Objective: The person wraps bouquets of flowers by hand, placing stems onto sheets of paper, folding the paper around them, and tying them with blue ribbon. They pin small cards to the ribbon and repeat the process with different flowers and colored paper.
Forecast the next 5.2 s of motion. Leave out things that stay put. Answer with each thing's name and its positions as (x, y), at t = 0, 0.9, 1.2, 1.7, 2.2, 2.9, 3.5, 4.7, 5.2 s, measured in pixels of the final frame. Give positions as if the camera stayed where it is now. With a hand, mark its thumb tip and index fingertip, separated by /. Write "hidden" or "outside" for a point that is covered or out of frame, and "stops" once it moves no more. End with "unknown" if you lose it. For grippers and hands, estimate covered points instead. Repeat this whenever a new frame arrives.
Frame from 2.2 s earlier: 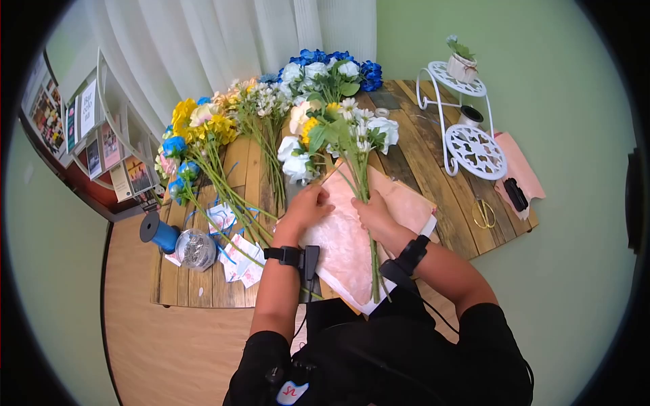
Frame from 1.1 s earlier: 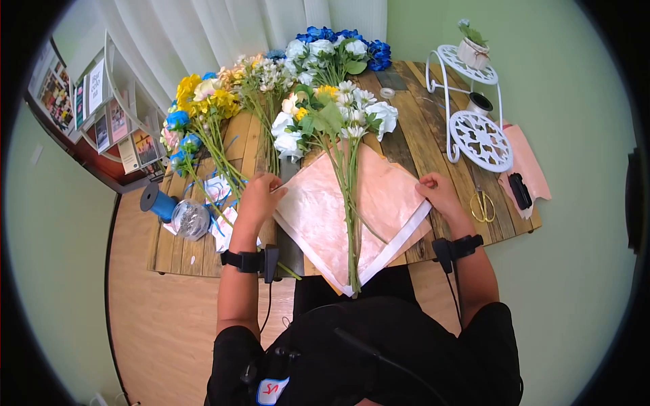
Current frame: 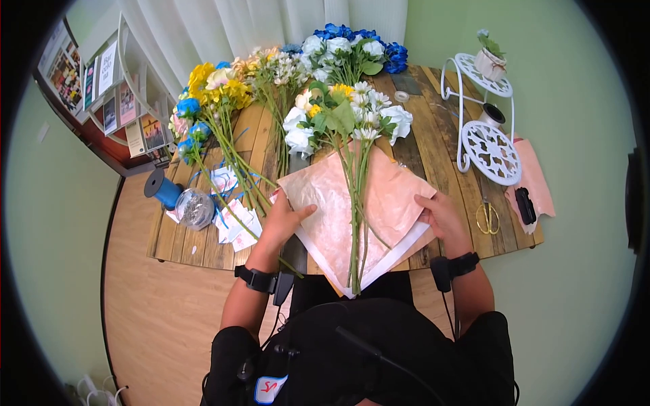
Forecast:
pink wrapping paper sheet: (356, 207) (365, 212) (364, 212) (365, 215) (362, 215) (338, 218) (343, 214) (357, 201) (351, 201)
left hand: (314, 203)/(299, 183) (334, 234)/(304, 202) (373, 218)/(336, 181) (367, 216)/(341, 171) (295, 202)/(279, 189) (297, 188)/(287, 191) (319, 182)/(309, 192) (391, 203)/(385, 201) (372, 225)/(374, 214)
right hand: (416, 196)/(413, 189) (405, 217)/(405, 206) (396, 224)/(396, 212) (397, 232)/(398, 219) (413, 204)/(416, 196) (353, 203)/(353, 194) (332, 236)/(336, 224) (396, 218)/(395, 213) (368, 195)/(371, 192)

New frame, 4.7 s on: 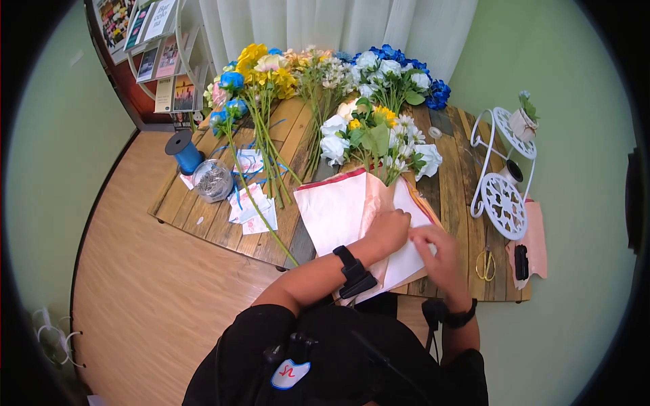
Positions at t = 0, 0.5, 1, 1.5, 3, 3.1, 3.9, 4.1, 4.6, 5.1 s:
pink wrapping paper sheet: (376, 218) (373, 216) (376, 230) (377, 228) (381, 235) (381, 234) (377, 238) (373, 238) (373, 240) (372, 243)
short blue ribbon piece: hidden hidden hidden hidden hidden (237, 139) (363, 210) (360, 213) (371, 221) (378, 220)
left hand: (407, 228)/(402, 225) (388, 243)/(392, 233) (379, 222)/(373, 209) (381, 215)/(377, 204) (241, 149)/(240, 146) (241, 137)/(238, 136) (372, 213)/(374, 217) (360, 217)/(356, 219) (376, 222)/(371, 220) (377, 230)/(381, 225)
right hand: (415, 242)/(415, 237) (387, 215)/(390, 213) (383, 221)/(387, 213) (384, 213)/(379, 210) (383, 216)/(377, 210) (384, 216)/(378, 210) (380, 216)/(375, 216) (375, 222)/(381, 231) (381, 229)/(393, 230) (386, 228)/(391, 228)

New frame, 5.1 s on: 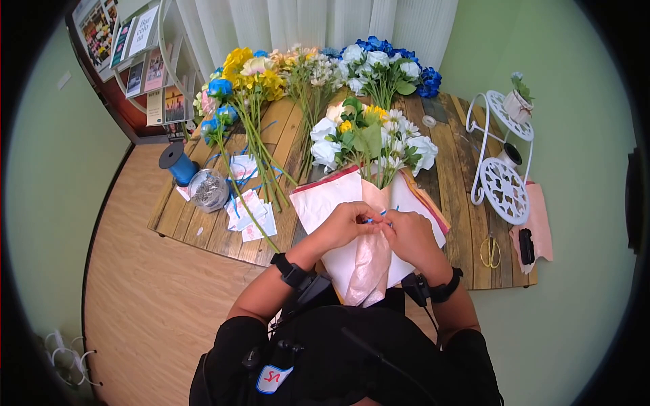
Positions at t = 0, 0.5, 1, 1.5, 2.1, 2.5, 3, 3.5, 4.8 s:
left hand: (377, 227)/(380, 222) (377, 226)/(377, 223) (376, 219)/(369, 219) (371, 219)/(374, 214) (369, 210)/(368, 207) (359, 210)/(351, 210) (373, 191)/(366, 195) (371, 204)/(359, 206) (368, 208)/(366, 211)
right hand: (385, 224)/(390, 224) (394, 209)/(393, 200) (390, 220)/(392, 219) (387, 210)/(378, 207) (381, 205)/(379, 205) (395, 211)/(396, 212) (391, 204)/(389, 207) (391, 213)/(390, 214) (386, 214)/(385, 213)

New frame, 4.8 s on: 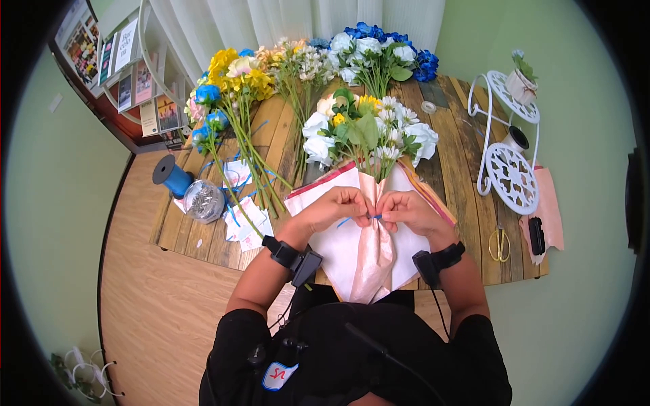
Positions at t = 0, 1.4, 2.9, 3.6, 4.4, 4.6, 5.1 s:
right hand: (385, 216)/(384, 215) (376, 216)/(372, 209) (375, 217)/(369, 211) (372, 211)/(374, 207) stops

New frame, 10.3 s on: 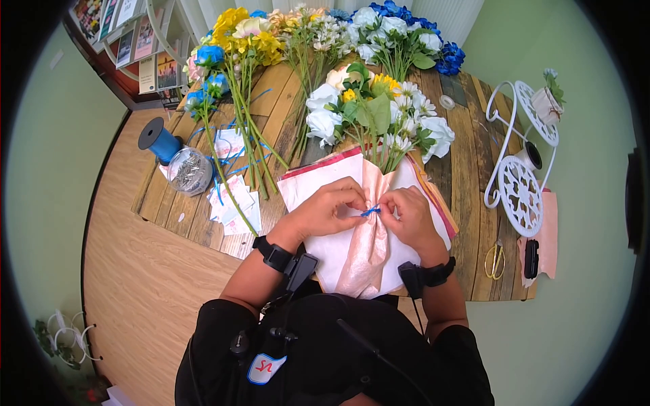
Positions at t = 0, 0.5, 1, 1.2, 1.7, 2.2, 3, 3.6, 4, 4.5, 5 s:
white and yellow flower bouquet: (379, 127) (379, 127) (379, 127) (379, 127) (379, 127) (379, 127) (393, 120) (480, 50) (465, 81) stops
pink wrapping paper sheet: (371, 233) (371, 233) (371, 233) (371, 233) (371, 233) (371, 233) (378, 229) (460, 112) (449, 127) (457, 118) (457, 118)
short blue ribbon piece: (372, 210) (374, 210) (375, 208) (375, 208) (377, 209) (375, 209) (389, 207) (477, 88) (462, 109) stops
left hand: (361, 220)/(364, 210) (364, 218)/(361, 210) (364, 217)/(361, 211) (365, 217)/(360, 211) (363, 217)/(360, 211) (360, 208)/(359, 204) (359, 202)/(356, 191) (359, 202)/(355, 193) stops
right hand: (384, 207)/(387, 204) (387, 208)/(390, 202) (388, 214)/(392, 211) (388, 215)/(391, 212) (391, 216)/(395, 214) (387, 213)/(393, 212) (375, 211)/(378, 198) (465, 92)/(465, 88) (449, 106)/(455, 110) (385, 77)/(410, 78) (394, 75)/(393, 76)

